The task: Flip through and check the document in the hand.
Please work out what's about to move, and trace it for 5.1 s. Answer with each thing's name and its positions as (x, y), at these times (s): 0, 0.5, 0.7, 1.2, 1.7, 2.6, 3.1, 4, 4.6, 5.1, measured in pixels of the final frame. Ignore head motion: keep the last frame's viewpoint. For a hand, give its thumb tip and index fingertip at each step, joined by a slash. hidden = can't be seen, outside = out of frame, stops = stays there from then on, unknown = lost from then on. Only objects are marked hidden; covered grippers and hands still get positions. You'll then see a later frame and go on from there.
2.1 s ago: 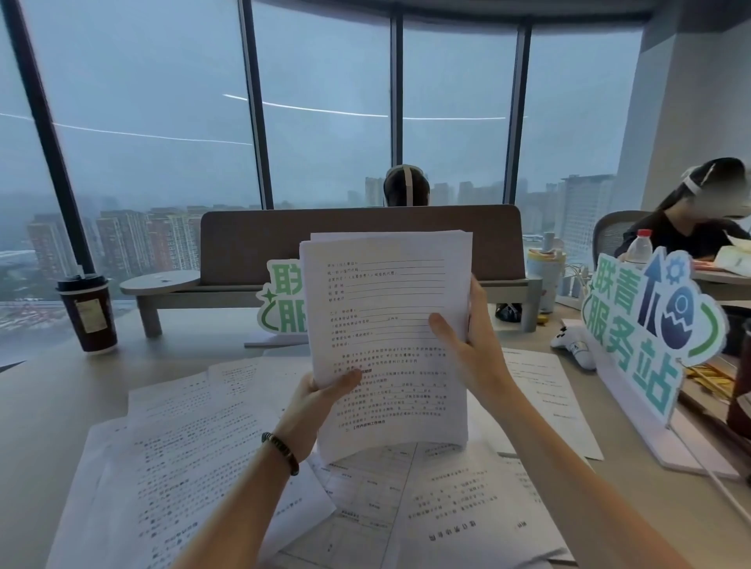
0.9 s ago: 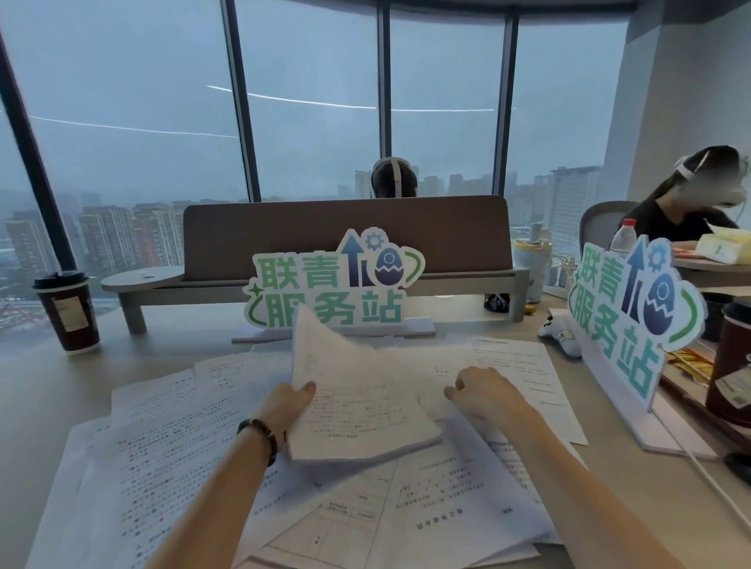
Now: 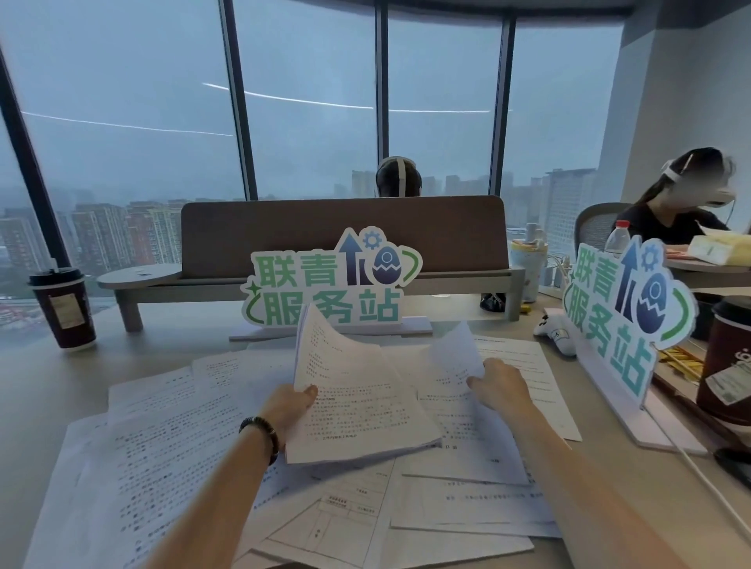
stack of printed documents: (354, 397) (358, 386) (360, 394) (364, 401) (364, 401) (364, 397) (364, 399) (317, 358) stops
bunch of printed letter sheets: (460, 411) (471, 394) (474, 403) (474, 402) (472, 393) (479, 378) (476, 396) (415, 346) (405, 375) (411, 382)
left hand: (317, 390)/(319, 401) (322, 383)/(328, 393) (325, 390)/(329, 399) (330, 392)/(333, 403) (331, 390)/(334, 403) (331, 388)/(335, 400) (331, 390)/(335, 399) (328, 354)/(343, 374) (341, 383)/(346, 383) (342, 382)/(347, 383)
right hand: (473, 379)/(482, 383) (477, 368)/(494, 366) (502, 385)/(504, 383) (498, 388)/(501, 382) (483, 367)/(491, 374) (501, 366)/(512, 372) (504, 385)/(507, 377) (451, 338)/(457, 327) (451, 347)/(445, 353) (479, 331)/(455, 350)

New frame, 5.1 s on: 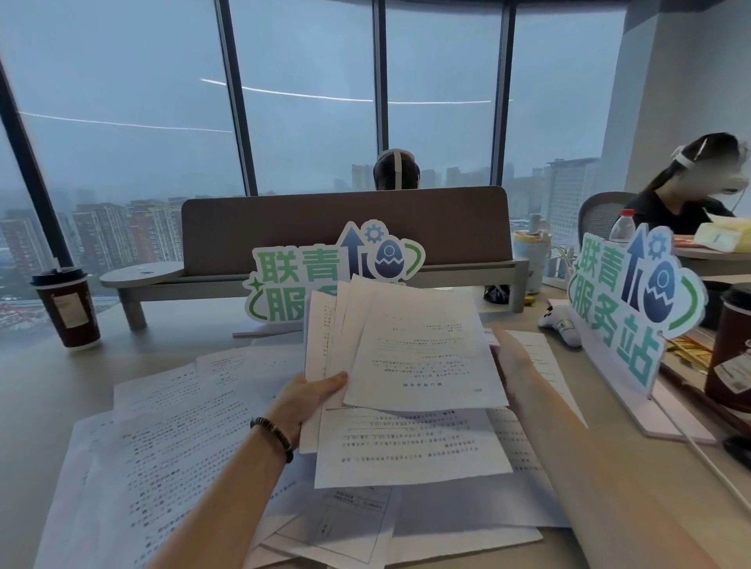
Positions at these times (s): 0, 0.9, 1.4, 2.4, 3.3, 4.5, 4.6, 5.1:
stack of printed documents: (324, 352) (303, 341) (314, 351) (379, 337) (377, 324) (361, 342) (354, 375) (357, 387)
bunch of printed letter sheets: (417, 375) (416, 360) (415, 372) hidden hidden hidden hidden hidden
bunch of dense text sheets: (546, 375) (546, 375) (546, 375) (546, 375) (546, 375) (546, 375) (546, 375) (486, 387)
left hand: (347, 376)/(352, 378) (328, 358)/(327, 357) (319, 358)/(318, 355) (345, 355)/(350, 343) (346, 348)/(355, 343) (329, 352)/(333, 361) (325, 372)/(325, 382) (320, 389)/(319, 399)
right hand: (484, 323)/(460, 342) (454, 355)/(462, 353) (441, 386)/(442, 366) (428, 343)/(431, 334) (421, 329)/(431, 324) (415, 357)/(418, 356) (435, 377)/(454, 382) (463, 383)/(490, 386)

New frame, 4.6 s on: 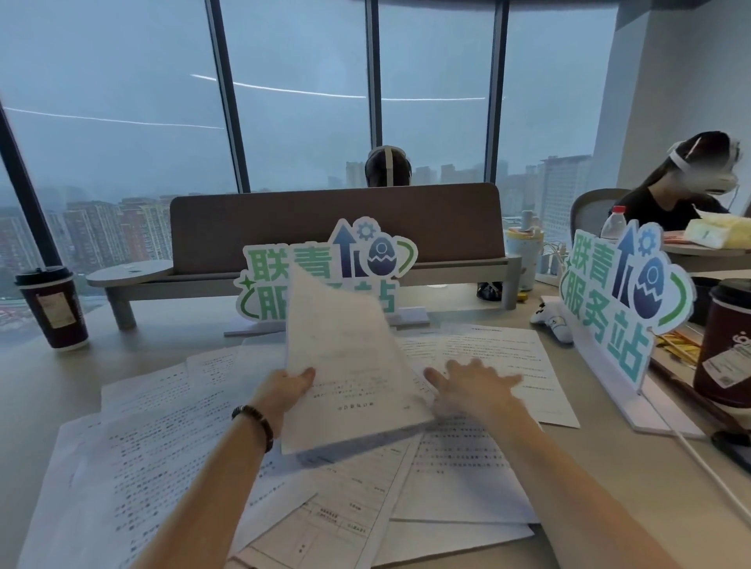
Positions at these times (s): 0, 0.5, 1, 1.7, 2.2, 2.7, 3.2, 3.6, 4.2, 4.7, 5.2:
stack of printed documents: (346, 373) (349, 386) (349, 382) (348, 375) (351, 378) (350, 385) (314, 366) (313, 352) (317, 351) (314, 349) (332, 360)
bunch of dense text sheets: (499, 375) (473, 384) (458, 389) (465, 389) (470, 386) (450, 338) (401, 335) (390, 370) (392, 377) (384, 372) (378, 377)
left hand: (316, 371)/(317, 381) (311, 388)/(311, 398) (310, 388)/(312, 395) (309, 383)/(308, 391) (316, 385)/(318, 388) (318, 385)/(320, 392) (325, 363)/(333, 371) (330, 366)/(337, 362) (332, 372)/(337, 367) (322, 364)/(331, 364) (318, 352)/(333, 358)
right hand: (427, 375)/(447, 379) (455, 381)/(483, 383) (454, 383)/(487, 373) (482, 357)/(491, 350) (484, 352)/(493, 351) (451, 309)/(455, 320) (444, 275)/(439, 279) (439, 345)/(448, 340) (460, 357)/(464, 356) (452, 346)/(455, 357) (436, 366)/(448, 358)

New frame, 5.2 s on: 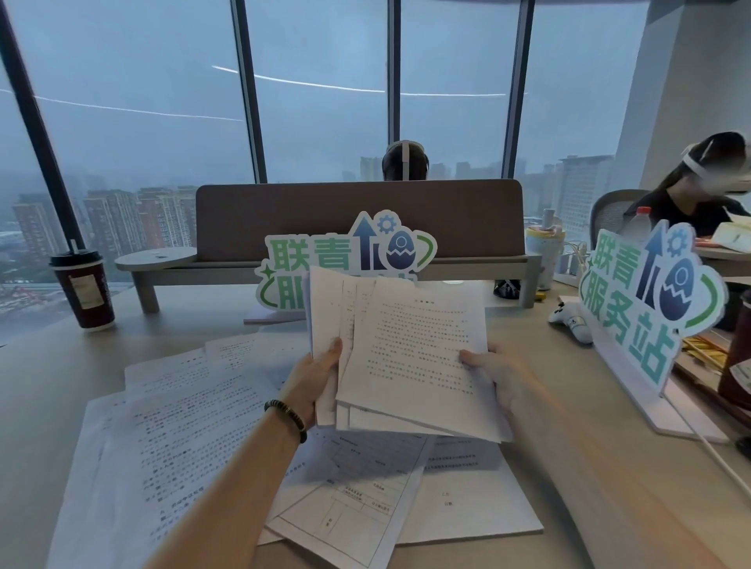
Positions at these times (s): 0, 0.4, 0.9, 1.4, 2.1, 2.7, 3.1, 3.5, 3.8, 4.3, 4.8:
stack of printed documents: (352, 350) (395, 351) (405, 322) (400, 313) (396, 310) (387, 307) (370, 373) (374, 373) (363, 362) (359, 376) (375, 372)
bunch of form and contract sheets: (467, 490) (467, 490) (467, 490) (467, 490) (467, 490) (467, 490) (466, 462) (469, 451) (477, 442) (471, 431) (484, 381)
left hand: (339, 340)/(353, 347) (364, 355)/(367, 353) (364, 349)/(369, 336) (365, 346)/(370, 340) (365, 342)/(371, 337) (360, 340)/(367, 343) (335, 367)/(332, 381) (337, 370)/(331, 386) (329, 356)/(326, 370) (328, 372)/(322, 387) (348, 370)/(341, 379)
right hand: (455, 360)/(466, 352) (450, 348)/(448, 343) (449, 326)/(455, 304) (434, 328)/(452, 306) (435, 318)/(467, 279) (437, 337)/(438, 328) (454, 364)/(465, 365) (451, 389)/(470, 359) (459, 376)/(466, 375) (438, 362)/(454, 369) (460, 305)/(462, 312)

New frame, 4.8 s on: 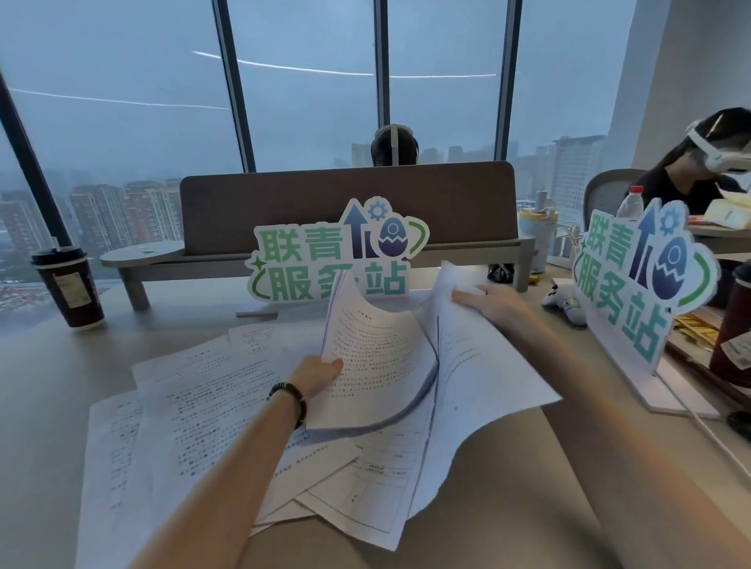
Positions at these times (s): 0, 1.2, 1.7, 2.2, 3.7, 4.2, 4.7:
stack of printed documents: (370, 361) (321, 328) (317, 335) (340, 342) (382, 334) (370, 302) (383, 326)
bunch of form and contract sheets: (475, 370) (396, 352) (399, 335) (392, 339) hidden hidden hidden
left hand: (343, 360)/(336, 369) (334, 345)/(339, 347) (316, 338)/(324, 339) (324, 331)/(330, 339) (352, 337)/(355, 332) (344, 327)/(346, 316) (336, 320)/(340, 316)
right hand: (453, 291)/(455, 298) (459, 331)/(454, 327) (472, 341)/(462, 331) (442, 350)/(446, 340) (430, 340)/(424, 331) (411, 332)/(419, 307) (420, 294)/(424, 300)

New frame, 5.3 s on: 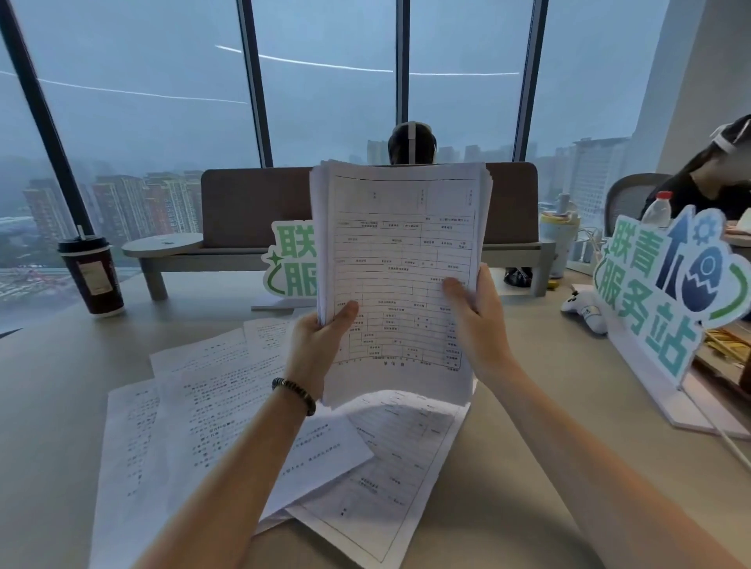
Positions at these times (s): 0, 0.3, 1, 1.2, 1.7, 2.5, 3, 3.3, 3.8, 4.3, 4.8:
stack of printed documents: (399, 284) (387, 294) (334, 368) (338, 365) (360, 356) (356, 360) (347, 368) (352, 368) (311, 330) (321, 326) (320, 333)
bunch of table form sheets: (387, 475) (387, 475) (395, 472) (411, 448) (448, 429) (469, 403) (457, 362) (442, 284) (428, 331) (427, 347) (434, 353)
left hand: (357, 305)/(361, 316) (356, 323)/(365, 322) (302, 373)/(296, 378) (309, 371)/(302, 377) (330, 360)/(326, 362) (328, 368)/(325, 371) (318, 376)/(313, 377) (327, 369)/(319, 372) (325, 316)/(328, 336) (341, 341)/(340, 340) (340, 349)/(338, 347)
right hand: (448, 279)/(446, 270) (433, 315)/(435, 317) (413, 383)/(436, 379) (413, 394)/(431, 381) (453, 374)/(465, 331) (457, 355)/(466, 354) (453, 307)/(458, 308) (441, 245)/(441, 244) (454, 283)/(458, 276) (452, 343)/(452, 346) (471, 340)/(476, 339)

